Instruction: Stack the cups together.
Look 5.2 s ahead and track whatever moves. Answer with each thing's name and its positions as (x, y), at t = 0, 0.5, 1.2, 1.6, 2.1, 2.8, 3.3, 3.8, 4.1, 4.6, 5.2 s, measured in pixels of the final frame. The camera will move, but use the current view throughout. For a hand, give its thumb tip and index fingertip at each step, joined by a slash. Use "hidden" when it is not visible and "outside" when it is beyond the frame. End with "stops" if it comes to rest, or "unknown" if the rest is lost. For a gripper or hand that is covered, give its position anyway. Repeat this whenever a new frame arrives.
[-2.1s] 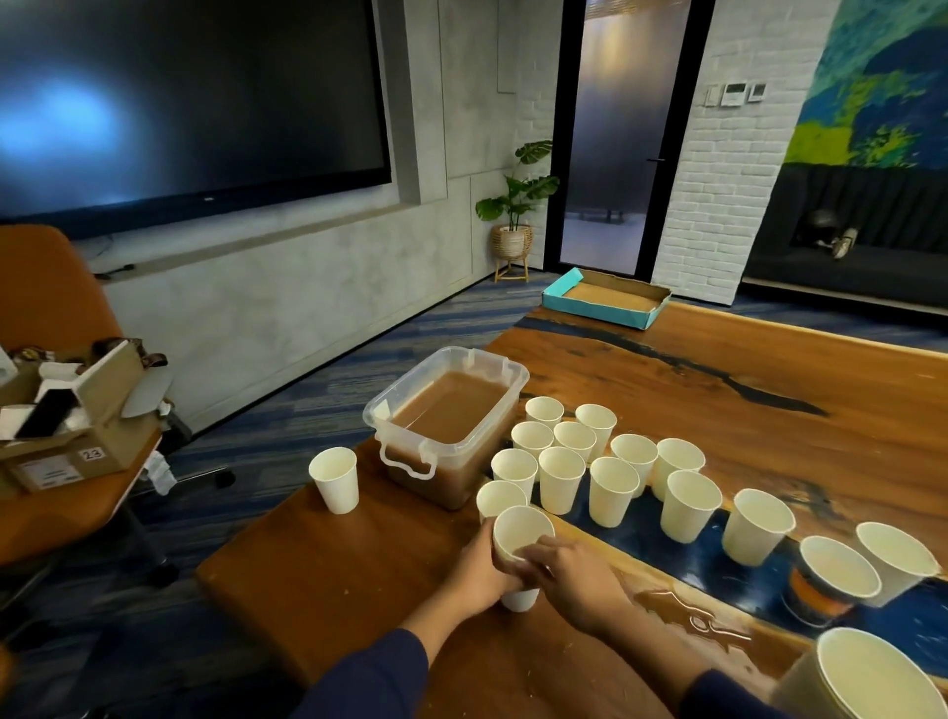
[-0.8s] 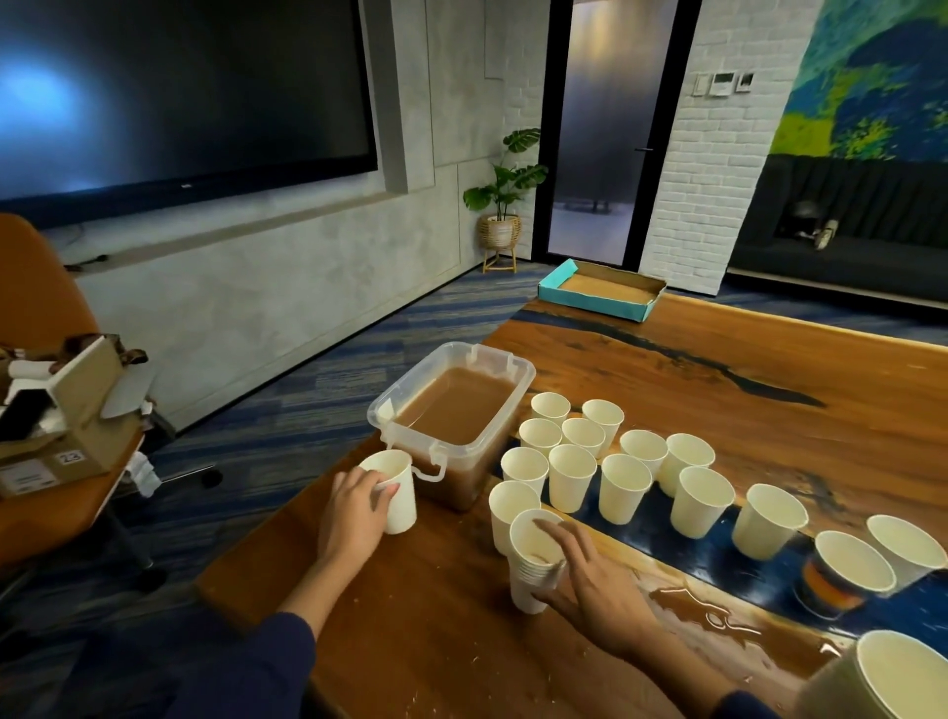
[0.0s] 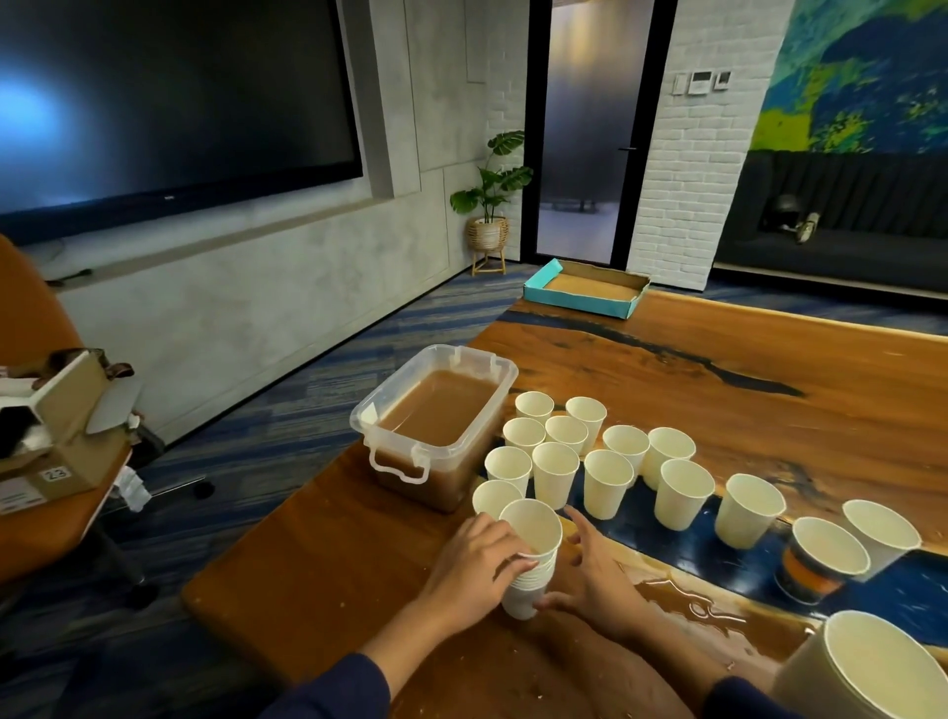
stack of white paper cups: (527, 581) (533, 557) (540, 548) (549, 532) (563, 530) (562, 538) (566, 540) (566, 528) (568, 523) (562, 525) (560, 520)
white paper cup: (606, 483) (604, 481) (547, 476) hidden hidden hidden hidden hidden hidden hidden hidden
white paper cup: (495, 501) (495, 501) (495, 501) (504, 510) (509, 516) (561, 454) (573, 476) hidden hidden hidden hidden
white paper cup: (683, 494) (683, 494) (683, 494) (683, 494) (683, 494) (683, 494) (683, 494) (693, 489) (689, 496) (580, 428) (565, 487)
left hand: (533, 555)/(532, 545) (543, 557)/(524, 550) (555, 535)/(518, 474) (504, 522)/(521, 474) (527, 516)/(513, 506) (565, 449)/(551, 449) (586, 490)/(568, 490) (575, 521)/(574, 509) (577, 527)/(572, 461) (572, 524)/(548, 461) (516, 491)/(507, 448)
right hand: (520, 597)/(559, 505) (604, 504)/(608, 457) (544, 491)/(548, 484) (555, 533)/(557, 538) (560, 532)/(560, 486) (545, 553)/(575, 487) (539, 550)/(572, 493) (653, 485)/(661, 460) (687, 506)/(687, 496) (585, 418)/(586, 413) (569, 518)/(547, 502)

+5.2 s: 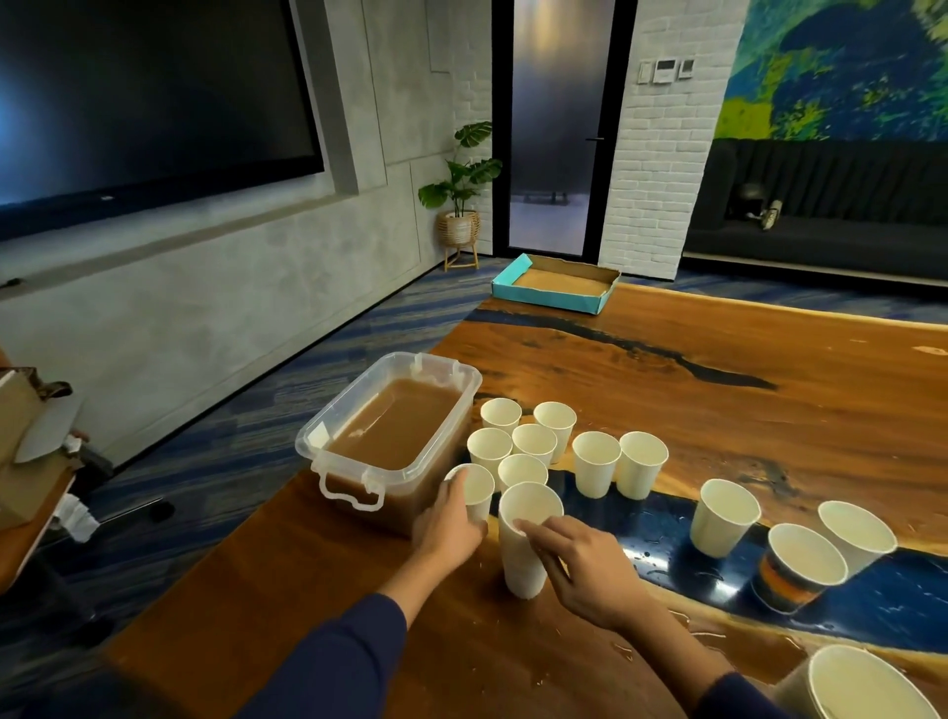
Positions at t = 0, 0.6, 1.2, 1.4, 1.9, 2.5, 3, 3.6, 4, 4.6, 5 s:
stack of white paper cups: (526, 546) (523, 542) (530, 548) (505, 531) (500, 525) (498, 532) (488, 495) (483, 495) (486, 495) (502, 485) (523, 466)
white paper cup: (471, 494) (490, 434) (529, 506) hidden hidden hidden hidden hidden hidden hidden hidden
white paper cup: (521, 471) (521, 471) (521, 471) (521, 471) (519, 433) (487, 448) hidden hidden hidden hidden hidden
white paper cup: (535, 443) (535, 443) (535, 443) (535, 443) (535, 443) (535, 443) (535, 451) (492, 414) (518, 438) (505, 410) hidden
white paper cup: (489, 449) (489, 449) (489, 449) (489, 449) (489, 449) (489, 449) (489, 449) (489, 449) (524, 475) (500, 445) hidden
left hand: (480, 513)/(469, 465) (499, 424)/(484, 418) (542, 538)/(526, 505) (516, 521)/(502, 497) (509, 521)/(492, 493) (508, 529)/(474, 478) (511, 501)/(461, 453) (506, 502)/(458, 453) (507, 504)/(462, 452) (527, 492)/(481, 452) (548, 478)/(497, 435)
right hand: (533, 547)/(510, 528) (518, 548)/(521, 505) (549, 560)/(553, 489) (552, 517)/(543, 471) (523, 463)/(521, 455) (495, 497)/(487, 504) (541, 475)/(531, 443) (493, 435)/(489, 418) (515, 446)/(515, 440) (505, 436)/(506, 443) (554, 396)/(550, 383)

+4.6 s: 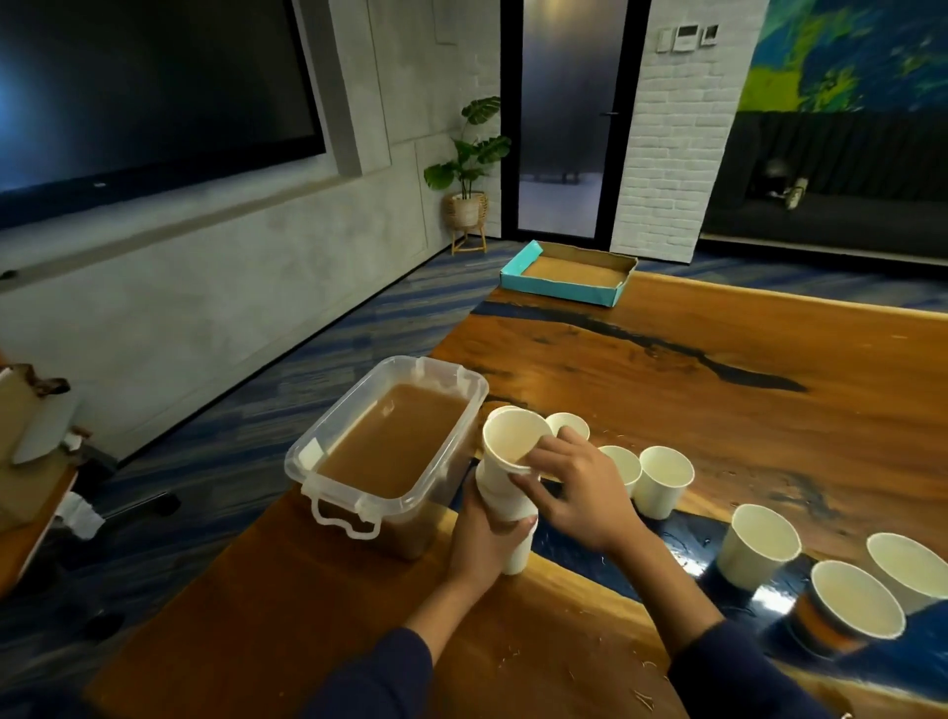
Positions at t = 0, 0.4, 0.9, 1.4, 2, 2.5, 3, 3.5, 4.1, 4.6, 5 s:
stack of white paper cups: (510, 511) (534, 489) (537, 485) (560, 488) (562, 496) (575, 550) (599, 605) (599, 631) (625, 554) (613, 521) (547, 489)
white paper cup: (619, 468) (619, 468) (609, 452) (669, 457) (647, 493) (654, 398) (621, 539) hidden hidden hidden hidden
white paper cup: (662, 482) (662, 482) (662, 482) (662, 482) (645, 511) (604, 433) (604, 574) hidden hidden hidden hidden
white paper cup: (757, 546) (757, 546) (757, 546) (757, 546) (757, 546) (757, 546) (757, 546) (757, 546) (752, 558) (699, 493) (581, 394)
left hand: (537, 521)/(487, 473) (562, 505)/(505, 453) (562, 501)/(505, 447) (580, 506)/(525, 448) (582, 520)/(529, 455) (598, 587)/(551, 507) (632, 629)/(563, 541) (606, 617)/(581, 572) (659, 585)/(587, 509) (643, 541)/(573, 476) (576, 504)/(511, 457)
right hand: (513, 469)/(515, 474) (569, 419)/(565, 402) (606, 461)/(610, 465) (656, 471)/(671, 465) (648, 515)/(646, 507) (620, 414)/(638, 397) (604, 579)/(602, 531) (591, 645)/(565, 519) (757, 522)/(753, 515) (722, 474)/(713, 471) (591, 397)/(584, 385)

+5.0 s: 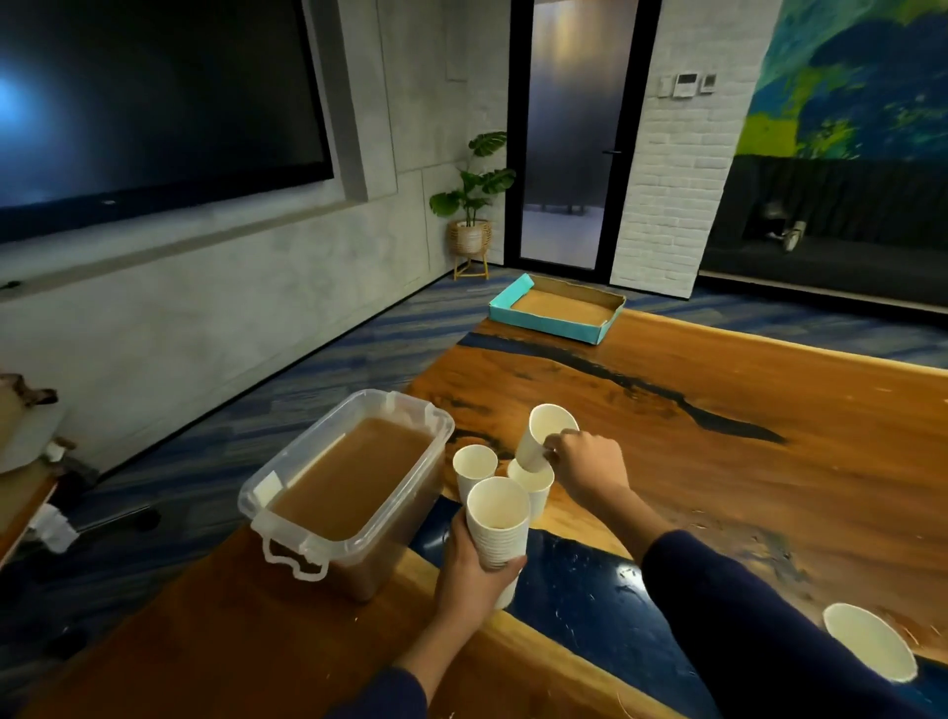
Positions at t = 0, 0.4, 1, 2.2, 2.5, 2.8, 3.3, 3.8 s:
stack of white paper cups: (498, 537) (486, 524) (466, 516) (495, 542) (557, 588) (599, 621) (663, 607) (670, 608)
white paper cup: (545, 437) (536, 462) (530, 464) (528, 398) (557, 455) (620, 498) hidden hidden
white paper cup: (532, 486) (532, 486) (523, 490) (518, 423) (557, 492) (622, 543) hidden hidden
white paper cup: (474, 468) (474, 468) (474, 468) (515, 449) (546, 517) (592, 555) hidden hidden
white paper cup: (868, 643) (868, 643) (868, 643) (868, 643) (868, 643) (868, 643) (868, 643) (848, 651)
left hand: (525, 555)/(466, 502) (510, 542)/(454, 489) (491, 534)/(433, 483) (522, 572)/(464, 510) (585, 608)/(522, 539) (632, 633)/(566, 556) (697, 649)/(627, 561) (701, 651)/(630, 560)
right hand: (548, 445)/(543, 431) (540, 487)/(529, 471) (526, 473)/(524, 461) (515, 419)/(526, 403) (551, 490)/(565, 484) (622, 561)/(635, 555) (730, 566)/(701, 542) (899, 687)/(881, 644)

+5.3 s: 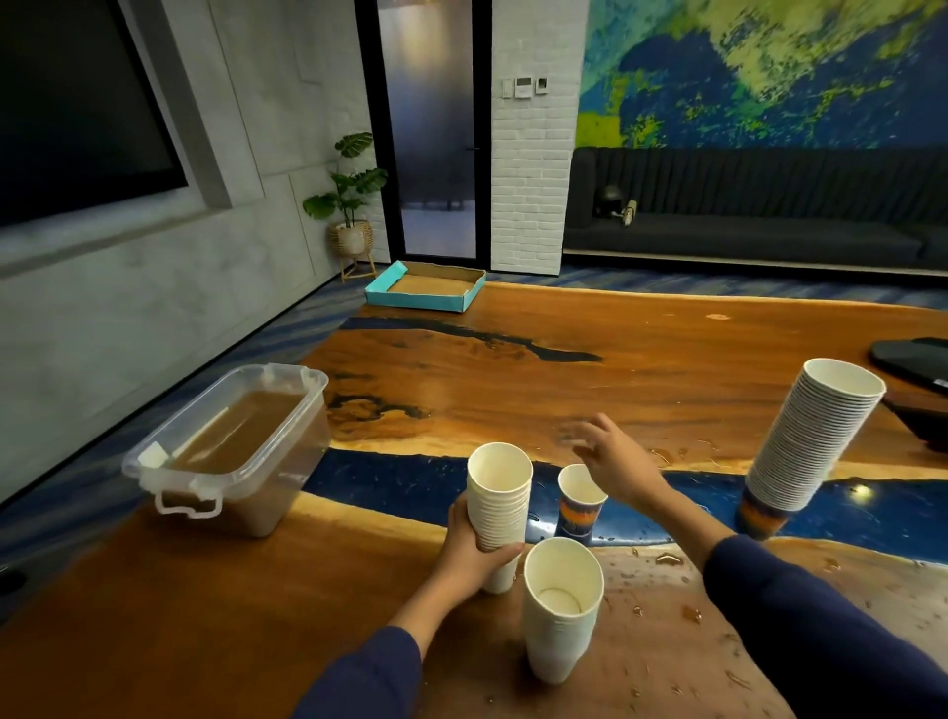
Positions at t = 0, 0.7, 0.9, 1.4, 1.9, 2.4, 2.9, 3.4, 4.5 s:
blue and orange patterned paper cup: (581, 500) (587, 470) (582, 430) (625, 405) (695, 441) (688, 433) (591, 390) (559, 397) (568, 408)
tall stack of patterned paper cups: (807, 446) (807, 446) (807, 446) (807, 446) (807, 446) (801, 447) (677, 471) (636, 473) (636, 485)
left hand: (526, 547)/(472, 488) (476, 524)/(453, 450) (484, 427)/(476, 384) (669, 423)/(601, 374) (734, 458)/(670, 427) (722, 454)/(664, 418) (626, 400)/(570, 371) (598, 402)/(537, 374) (604, 405)/(544, 383)
right hand: (572, 444)/(556, 422) (593, 458)/(594, 459) (591, 416)/(590, 411) (654, 392)/(649, 393) (804, 397)/(904, 369) (760, 460)/(823, 435) (652, 499)/(686, 450) (605, 487)/(648, 425) (610, 497)/(651, 435)

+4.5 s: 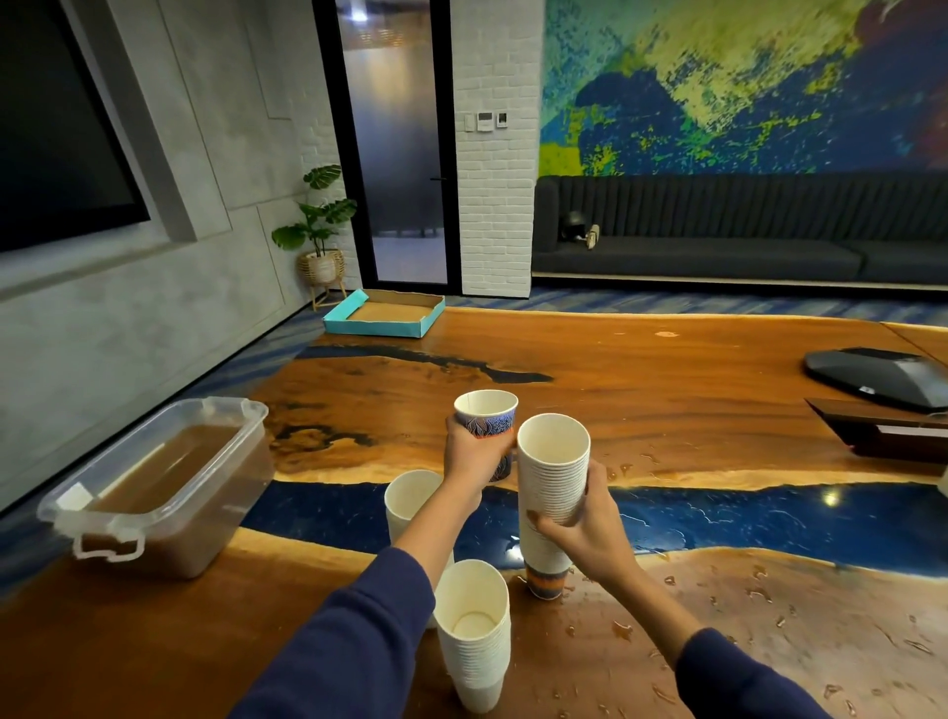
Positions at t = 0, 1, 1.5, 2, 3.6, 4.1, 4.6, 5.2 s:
blue and orange patterned paper cup: (486, 430) (535, 402) (559, 448) hidden hidden hidden hidden hidden
tall stack of patterned paper cups: (551, 503) (541, 514) (550, 516) (625, 659) outside outside outside outside
left hand: (517, 425)/(464, 406) (567, 429)/(512, 353) (587, 487)/(541, 411) (680, 625)/(619, 501) outside outside outside outside
right hand: (525, 516)/(565, 453) (510, 518)/(557, 456) (521, 553)/(554, 492) (578, 683)/(623, 596) outside outside outside outside

